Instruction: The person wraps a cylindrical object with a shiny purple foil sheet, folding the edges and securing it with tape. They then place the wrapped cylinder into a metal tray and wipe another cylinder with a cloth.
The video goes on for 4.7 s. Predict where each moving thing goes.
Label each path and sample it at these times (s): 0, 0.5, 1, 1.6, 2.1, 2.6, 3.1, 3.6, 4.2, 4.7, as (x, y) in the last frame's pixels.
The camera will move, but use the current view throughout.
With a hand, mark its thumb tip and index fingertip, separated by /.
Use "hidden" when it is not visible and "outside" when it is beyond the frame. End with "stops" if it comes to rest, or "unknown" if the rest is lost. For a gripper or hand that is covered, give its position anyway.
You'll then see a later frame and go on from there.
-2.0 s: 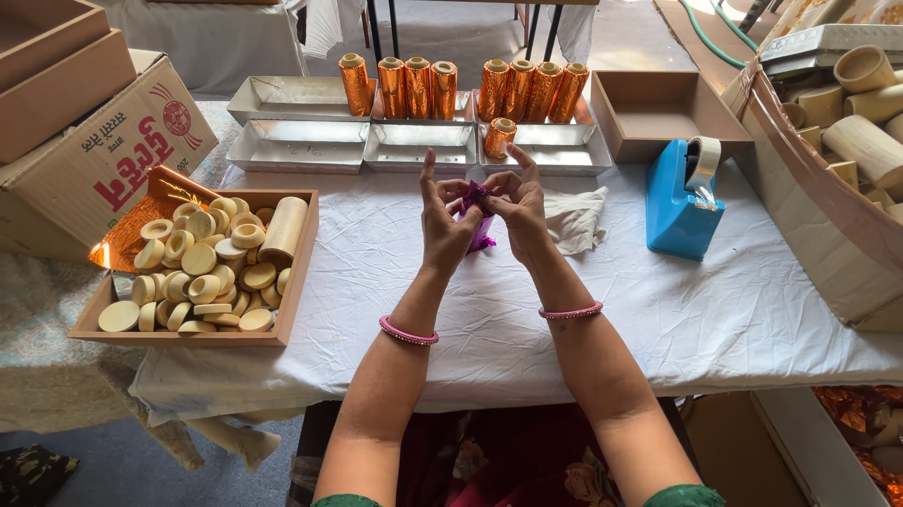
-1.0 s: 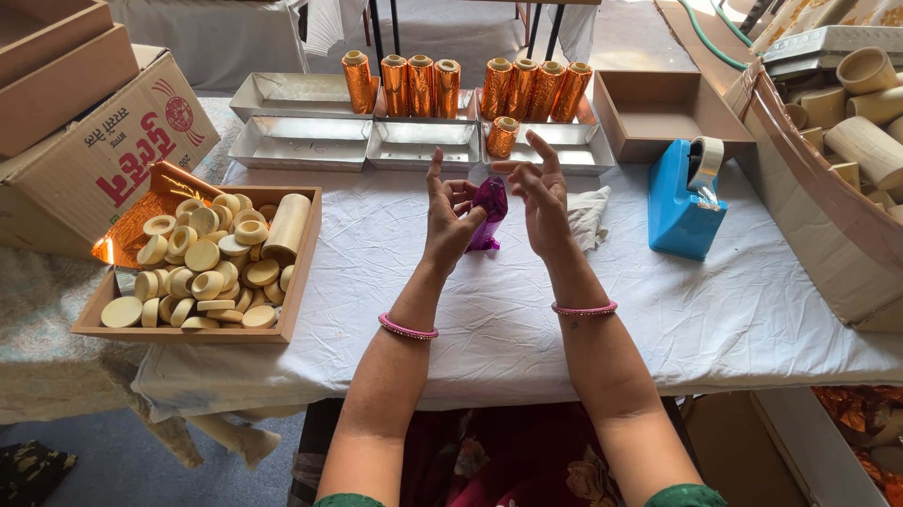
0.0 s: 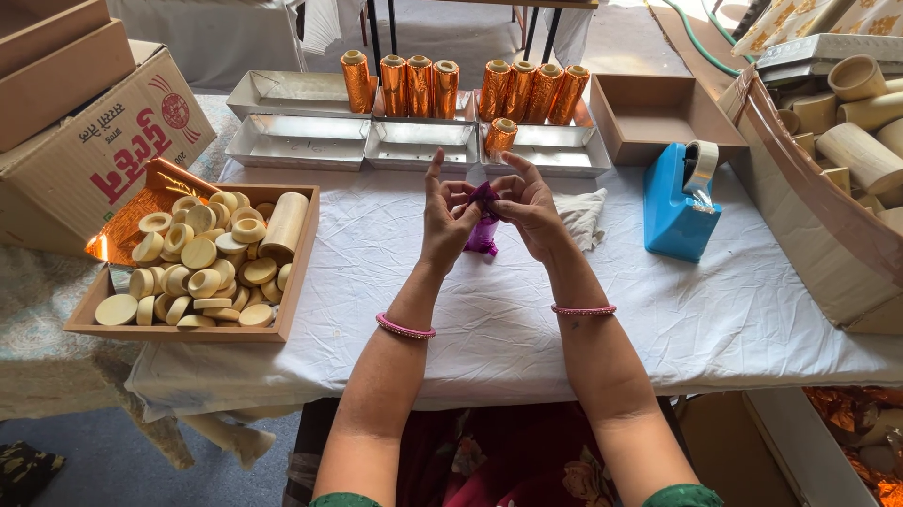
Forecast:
left hand: (479, 204)/(438, 151) (480, 202)/(446, 148) (488, 215)/(458, 158) (484, 216)/(459, 163) (484, 205)/(474, 172) (474, 198)/(469, 193) (480, 202)/(476, 192) (475, 196)/(469, 190) (475, 198)/(470, 195) (454, 188)/(451, 188)
right hand: (492, 202)/(502, 156) (490, 204)/(502, 153) (490, 204)/(495, 158) (498, 182)/(503, 160) (504, 185)/(502, 179) (487, 195)/(489, 183) (480, 201)/(482, 195) (486, 194)/(486, 193) (477, 199)/(477, 198) (485, 196)/(491, 193)

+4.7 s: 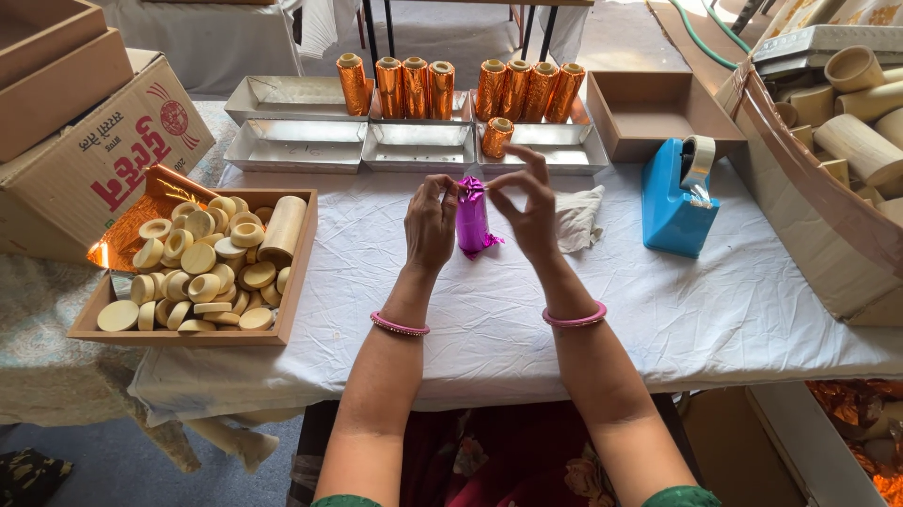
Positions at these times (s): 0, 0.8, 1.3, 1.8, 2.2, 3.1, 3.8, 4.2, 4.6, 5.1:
purple foil-wrapped cylinder: (473, 218) (479, 218) (491, 218) (473, 213) (478, 213) (487, 210) (487, 213) (485, 216) (478, 217) (483, 183)
left hand: (452, 186)/(449, 187) (505, 223)/(478, 173) (510, 227)/(488, 177) (495, 219)/(454, 163) (499, 217)/(460, 163) (502, 216)/(469, 168) (501, 215)/(470, 162) (498, 213)/(464, 162) (491, 206)/(422, 157) (478, 223)/(425, 160)
right hand: (483, 194)/(489, 191) (496, 193)/(522, 134) (498, 205)/(501, 145) (510, 171)/(514, 160) (496, 189)/(506, 151) (489, 200)/(508, 140) (505, 177)/(493, 183) (502, 182)/(491, 188) (505, 203)/(506, 200) (480, 192)/(471, 184)

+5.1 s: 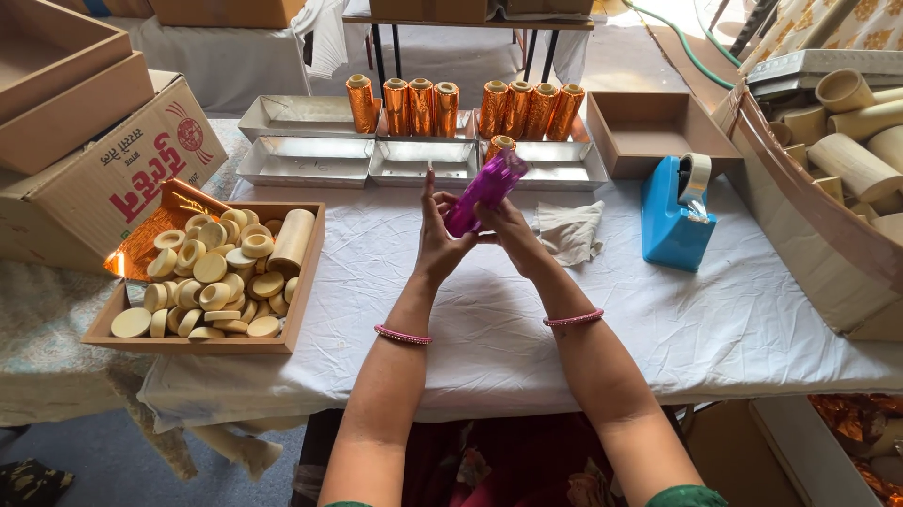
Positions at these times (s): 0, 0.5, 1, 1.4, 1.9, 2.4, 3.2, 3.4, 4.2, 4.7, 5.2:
purple foil-wrapped cylinder: (484, 193) (472, 215) (464, 213) (467, 216) (469, 215) (468, 220) (472, 219) (471, 219) (489, 223) stops
round wooden cap: hidden hidden hidden hidden hidden hidden hidden hidden hidden (417, 184) (497, 205)
left hand: (480, 232)/(429, 171) (492, 230)/(434, 174) (482, 220)/(423, 177) (485, 218)/(461, 184) (479, 221)/(456, 178) (471, 222)/(460, 182) (476, 224)/(461, 183) (478, 220)/(459, 179) (505, 239)/(494, 207) (499, 233)/(478, 192) (519, 246)/(489, 201)
right hand: (481, 202)/(473, 194) (460, 226)/(485, 185) (461, 227)/(476, 219) (465, 220)/(472, 210) (460, 226)/(480, 201) (460, 231)/(474, 201) (461, 230)/(475, 207) (461, 231)/(472, 211) (301, 314)/(289, 294) (429, 190)/(427, 168) (498, 219)/(501, 196)

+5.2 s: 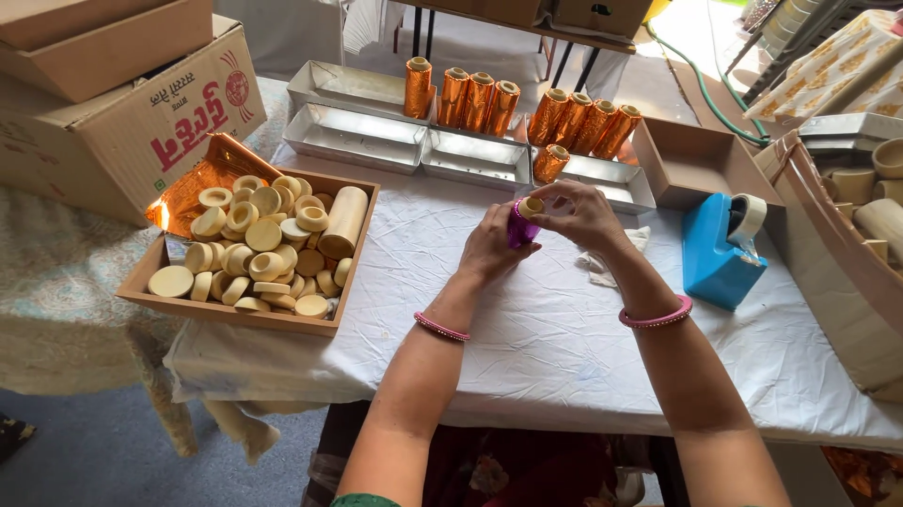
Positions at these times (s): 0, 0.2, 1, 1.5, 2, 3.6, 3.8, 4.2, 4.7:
purple foil-wrapped cylinder: (521, 227) (519, 225) (522, 229) (527, 228) (564, 128) (407, 76) (390, 81) stops
round wooden cap: (531, 207) (528, 207) (530, 211) (539, 208) (584, 99) (409, 48) (392, 55) stops
left hand: (540, 250)/(517, 202) (538, 250)/(514, 202) (539, 251)/(516, 199) (534, 262)/(511, 199) (540, 279)/(530, 231) unknown
right hand: (528, 220)/(533, 199) (527, 221)/(531, 202) (526, 217)/(524, 211) (523, 236)/(529, 204) (556, 129)/(569, 109) (403, 77)/(422, 53) (415, 69)/(441, 36) (559, 100)/(587, 70) (701, 189)/(714, 172)

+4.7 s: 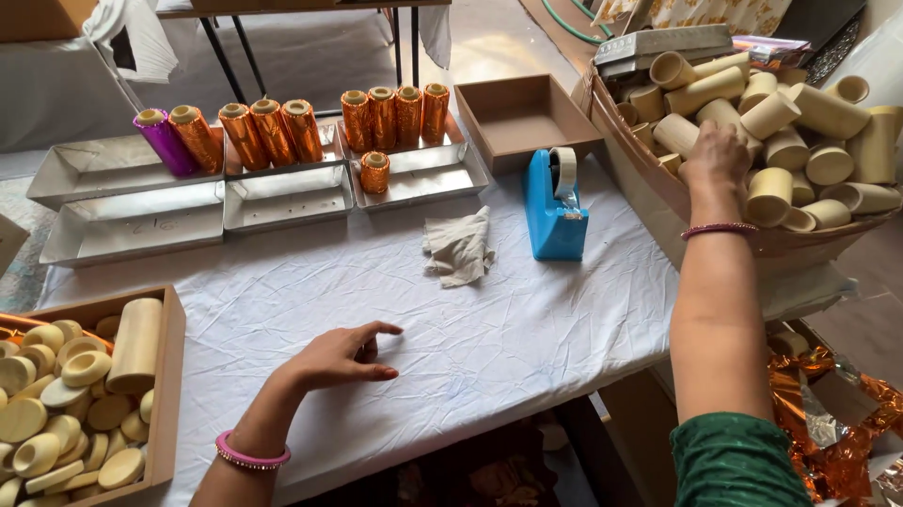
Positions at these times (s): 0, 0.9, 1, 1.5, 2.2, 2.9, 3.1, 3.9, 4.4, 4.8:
white wiping cloth: (459, 246) (459, 246) (459, 246) (459, 246) (459, 246) (452, 212) (449, 216) (454, 222) (469, 232) (475, 216)
small bare wooden cylinder: hidden hidden hidden hidden (491, 199) hidden hidden (452, 237) (459, 238) (471, 233)
wide bare wooden cylinder: (683, 138) outside (888, 194) outside stops
left hand: (396, 375)/(396, 333) (474, 320)/(480, 283) (472, 319)/(477, 283) (471, 319)/(474, 278) (508, 193)/(476, 159) (453, 193)/(449, 182) (450, 192)/(434, 170) (439, 197)/(418, 164) (449, 204)/(427, 166) (455, 205)/(430, 165)
right hand: (692, 153)/(707, 132) (888, 180)/outside (857, 207)/(853, 183) (835, 216)/(825, 200) (484, 227)/(512, 150) (470, 236)/(457, 215) (469, 239)/(443, 224) (460, 235)/(454, 220) (477, 234)/(466, 216) (482, 235)/(471, 214)

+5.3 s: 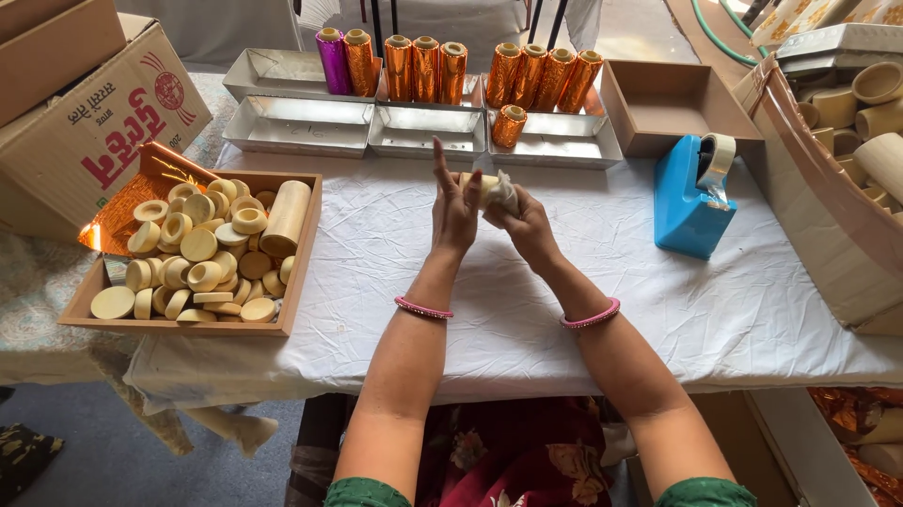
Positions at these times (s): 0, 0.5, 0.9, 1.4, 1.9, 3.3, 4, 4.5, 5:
white wiping cloth: (501, 196) (495, 196) (518, 178) (477, 199) (525, 178) (481, 198) (485, 194) (520, 195) (486, 204)
small bare wooden cylinder: (481, 186) (482, 199) (486, 173) (491, 176) (496, 179) hidden hidden (498, 204) hidden
left hand: (472, 171)/(427, 141) (482, 181)/(451, 146) (489, 177)/(441, 136) (480, 173)/(432, 145) (508, 194)/(448, 133) (493, 188)/(482, 168) (490, 189)/(482, 167) (509, 224)/(502, 187) (506, 209)/(488, 174)
right hand: (493, 204)/(493, 190) (484, 222)/(491, 181) (498, 193)/(496, 180) (475, 211)/(484, 165) (511, 184)/(502, 180) (477, 210)/(477, 179) (480, 209)/(482, 181) (514, 183)/(510, 174) (491, 203)/(483, 181)

